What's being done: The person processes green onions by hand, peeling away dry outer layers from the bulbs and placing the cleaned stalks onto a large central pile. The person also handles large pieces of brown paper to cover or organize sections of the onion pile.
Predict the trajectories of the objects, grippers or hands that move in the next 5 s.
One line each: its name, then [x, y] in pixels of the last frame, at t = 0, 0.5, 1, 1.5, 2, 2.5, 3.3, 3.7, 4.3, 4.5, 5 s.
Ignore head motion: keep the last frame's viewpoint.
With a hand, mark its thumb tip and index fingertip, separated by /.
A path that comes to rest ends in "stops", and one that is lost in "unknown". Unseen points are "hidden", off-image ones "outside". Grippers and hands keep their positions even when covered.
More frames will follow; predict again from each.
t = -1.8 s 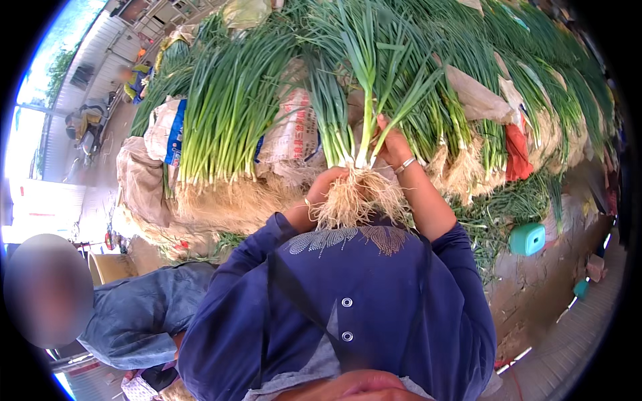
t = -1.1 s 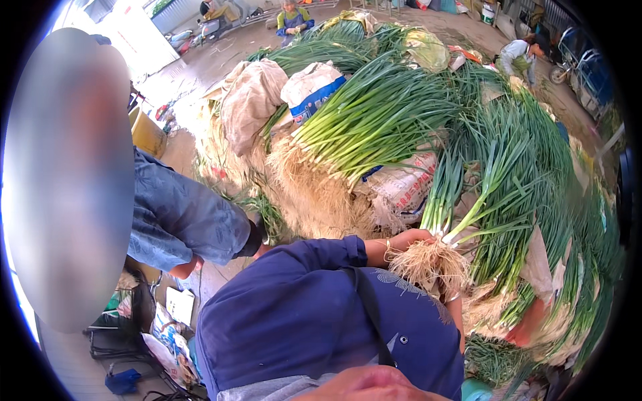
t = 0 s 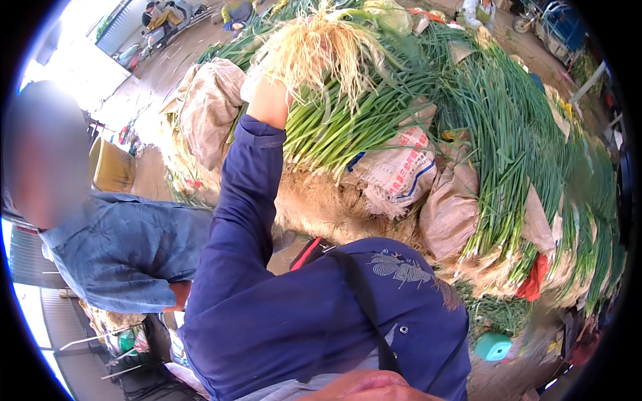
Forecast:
bunch of green onions: [331, 40] [351, 52] [319, 85] [310, 67] outside [316, 98] [362, 105] [362, 105] [362, 105] hidden hidden
bunch of green onions: hidden hidden hidden hidden hidden hidden [487, 220] [483, 218] [482, 218] [482, 228] [478, 209]
left hand: [276, 53]/[287, 52] [278, 60]/[291, 54] [260, 116]/[274, 110] [270, 92]/[282, 89] [271, 22]/[275, 23] [259, 116]/[260, 123] [456, 250]/[453, 251] [454, 240]/[452, 234] [453, 230]/[450, 213] [460, 242]/[460, 247] [454, 241]/[455, 247]
right hand: [431, 267]/[430, 264] [393, 145]/[400, 130] [398, 142]/[392, 144] [363, 172]/[369, 186] [427, 309]/[426, 313] [420, 332]/[422, 331] [478, 219]/[477, 231] [492, 260]/[490, 255] [492, 292]/[491, 290] [466, 253]/[457, 251] [464, 273]/[461, 272]

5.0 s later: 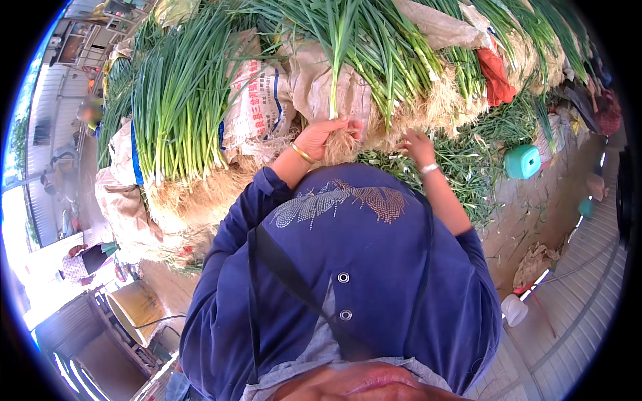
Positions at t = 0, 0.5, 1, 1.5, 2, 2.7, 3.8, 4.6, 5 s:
bunch of green onions: [337, 70] [345, 66] [305, 47] [335, 64] [340, 62] [328, 69] [336, 74] hidden [296, 25]
left hand: [344, 118]/[352, 122] [346, 115]/[354, 119] [319, 83]/[324, 86] [361, 114]/[367, 116] [351, 117]/[355, 115] [349, 127]/[350, 119] [350, 134]/[350, 120] unknown
right hand: [406, 129]/[407, 128] [362, 107]/[366, 113] [443, 127]/[459, 117] [372, 113]/[375, 112] [475, 125]/[466, 122] [357, 62]/[347, 70] [372, 102]/[368, 106] [443, 168]/[451, 159] [416, 51]/[425, 49]

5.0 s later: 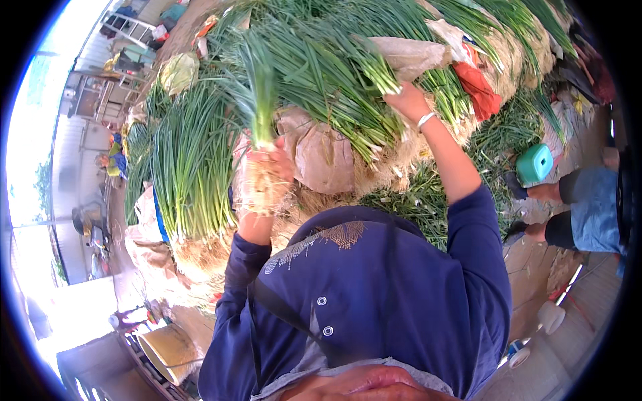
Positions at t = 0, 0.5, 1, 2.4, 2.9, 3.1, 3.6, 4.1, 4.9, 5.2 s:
bunch of green onions: [261, 110] [289, 134] [312, 147] [309, 136] [316, 137] [316, 139] [310, 134] [303, 136] [274, 141] [306, 135]
left hand: [263, 155]/[278, 142] [315, 174]/[323, 169] [339, 181]/[347, 176] [332, 169]/[347, 162] [339, 180]/[345, 173] [331, 174]/[338, 170] [310, 170]/[325, 165] [298, 171]/[305, 173] [277, 175]/[300, 160] [325, 171]/[340, 169]
right hand: [385, 95]/[397, 89] [382, 150]/[392, 153] [349, 155]/[351, 157] [365, 145]/[375, 146] [352, 140]/[355, 146] [394, 144]/[391, 146] [370, 140]/[361, 141] [345, 129]/[343, 131] [434, 209]/[444, 203] [357, 152]/[359, 153]

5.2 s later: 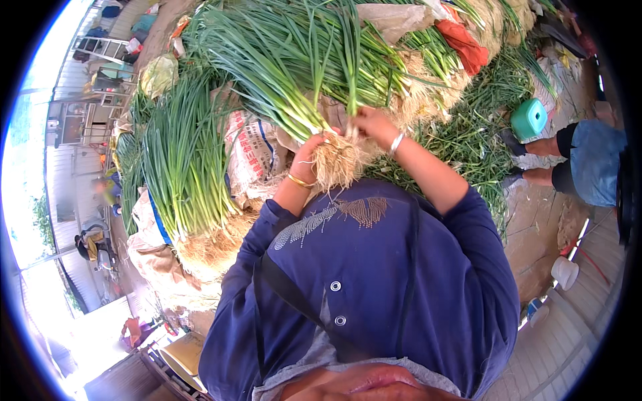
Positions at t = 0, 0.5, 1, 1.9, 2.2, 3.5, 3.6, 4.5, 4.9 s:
bunch of green onions: [299, 100] [292, 106] [299, 98] [311, 103] [297, 99] [264, 101] [263, 106] [289, 111] [307, 106]
left hand: [324, 134]/[340, 131] [297, 137]/[316, 129] [289, 134]/[313, 128] [318, 135]/[338, 133] [311, 141]/[330, 137] [260, 143]/[289, 124] [261, 144]/[289, 126] [307, 138]/[327, 135] [320, 140]/[337, 136]
right hand: [354, 113]/[356, 115] [404, 105]/[401, 107] [356, 128]/[352, 122] [380, 129]/[376, 130] [381, 85]/[377, 88] [392, 62]/[390, 57] [387, 40]/[381, 41] [360, 136]/[356, 123] [363, 143]/[366, 154]

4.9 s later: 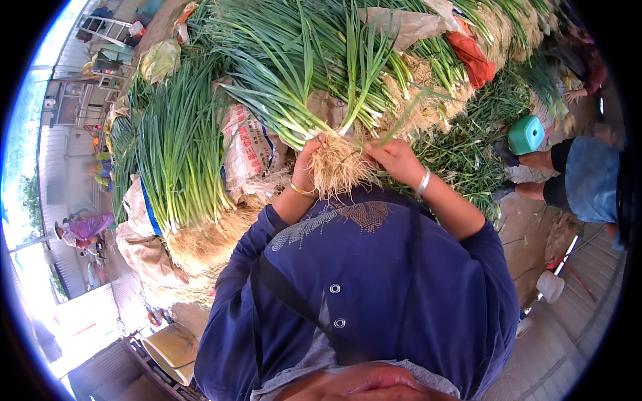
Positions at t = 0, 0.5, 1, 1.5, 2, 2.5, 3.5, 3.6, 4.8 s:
left hand: [324, 141]/[341, 138] [341, 146]/[358, 144] [310, 130]/[331, 127] [295, 137]/[324, 124] [318, 145]/[346, 139] [337, 148]/[350, 147] [320, 150]/[349, 144] [322, 151]/[353, 144] [308, 148]/[340, 139]
right hand: [367, 147]/[368, 158] [347, 112]/[355, 114] [489, 103]/[480, 102] [381, 78]/[386, 78] [361, 111]/[367, 118] [357, 103]/[366, 106] [371, 91]/[358, 91] [353, 94]/[349, 98] [419, 154]/[413, 157]

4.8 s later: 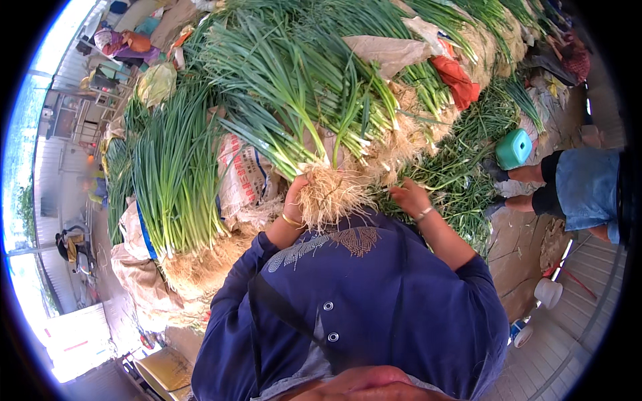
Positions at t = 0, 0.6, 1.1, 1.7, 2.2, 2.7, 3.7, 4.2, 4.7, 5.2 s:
bunch of green onions: [301, 140] [300, 141] [120, 173] [156, 219] [158, 199] stops
small bunch of green onions: hidden hidden hidden hidden [358, 99] [326, 122] [296, 120] [322, 134] [327, 142] [332, 145]
left hand: [299, 178]/[329, 169] [304, 181]/[325, 177] [92, 178]/[104, 152] [151, 265]/[158, 257] [213, 208]/[213, 198] [319, 164]/[322, 162] [327, 166]/[331, 160] [333, 169]/[334, 165] [338, 179]/[346, 177] [348, 187]/[348, 183]
right hand: [406, 178]/[400, 181] [352, 165]/[356, 166] [435, 185]/[433, 189] [423, 169]/[427, 164] [357, 143]/[364, 134] [350, 154]/[355, 163] [353, 138]/[350, 143] [406, 143]/[390, 146] [343, 150]/[346, 152] [350, 166]/[351, 163]

